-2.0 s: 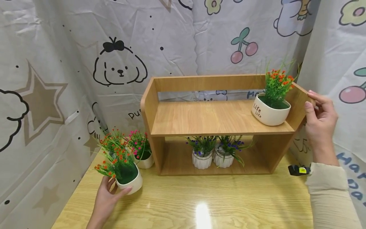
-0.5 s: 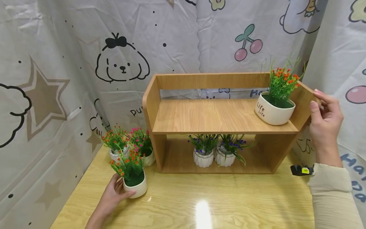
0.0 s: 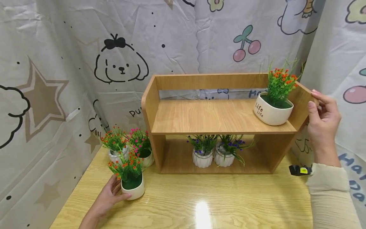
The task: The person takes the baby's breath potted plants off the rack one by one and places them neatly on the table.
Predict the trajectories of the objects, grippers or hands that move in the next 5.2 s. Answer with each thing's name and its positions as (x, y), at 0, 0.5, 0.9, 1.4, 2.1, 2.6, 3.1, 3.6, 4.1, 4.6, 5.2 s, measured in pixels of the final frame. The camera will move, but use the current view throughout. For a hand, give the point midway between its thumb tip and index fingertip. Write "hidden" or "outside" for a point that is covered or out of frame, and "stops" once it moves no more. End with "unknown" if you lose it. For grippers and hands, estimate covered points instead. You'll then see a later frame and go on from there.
left hand: (126, 179) (126, 179) (128, 180) (129, 181) (129, 181) (130, 181) (129, 180) (110, 160) (169, 138) (237, 110) (261, 102)

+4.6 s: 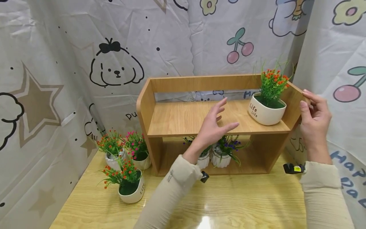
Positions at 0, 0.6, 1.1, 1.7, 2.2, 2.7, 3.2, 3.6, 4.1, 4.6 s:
orange-flowered plant in cream oval pot: (269, 99) (269, 99) (270, 99) (268, 99) (266, 102) (261, 105) (261, 105) (260, 106) (254, 108) (244, 114)
left hand: (231, 110) (255, 102) (258, 103) (257, 105) (256, 108) (252, 110) (253, 111) (251, 112) (245, 115) (235, 122)

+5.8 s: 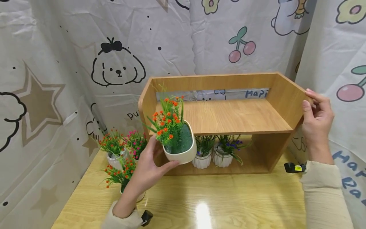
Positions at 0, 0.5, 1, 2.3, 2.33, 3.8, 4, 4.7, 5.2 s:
orange-flowered plant in cream oval pot: (176, 134) (131, 143) (102, 149) (82, 166) (81, 166) (106, 182) stops
left hand: (173, 145) (132, 151) (103, 157) (83, 172) (83, 173) (103, 184) (103, 184) (106, 182) (107, 182)

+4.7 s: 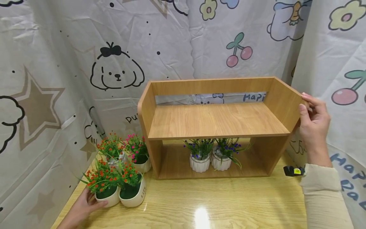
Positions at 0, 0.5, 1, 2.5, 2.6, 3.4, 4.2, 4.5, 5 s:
left hand: (103, 186) (105, 186) (105, 186) (105, 187) (105, 187) (101, 186) (114, 169) (143, 172) (172, 167)

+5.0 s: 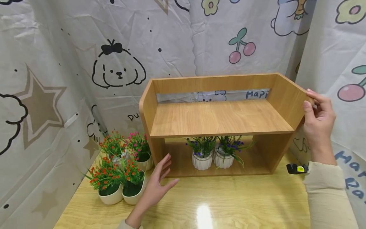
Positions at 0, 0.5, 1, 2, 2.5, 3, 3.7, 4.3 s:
purple-flowered plant in white ribbed pot: (202, 154) (202, 154) (202, 154) (201, 154) (201, 155) (199, 156) (187, 167) (177, 176)
left hand: (174, 165) (190, 155) (199, 153) (201, 152) (200, 152) (198, 154) (188, 165) (177, 175)

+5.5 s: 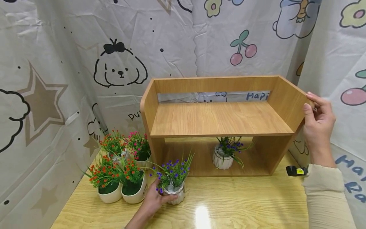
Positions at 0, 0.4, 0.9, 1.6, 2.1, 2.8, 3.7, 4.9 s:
left hand: (173, 182) (173, 183) (172, 183) (171, 183) (171, 183) (172, 183) (173, 182) (150, 128)
right hand: (304, 99) (303, 99) (303, 99) (304, 99) (304, 99) (304, 99) (304, 99) (296, 108)

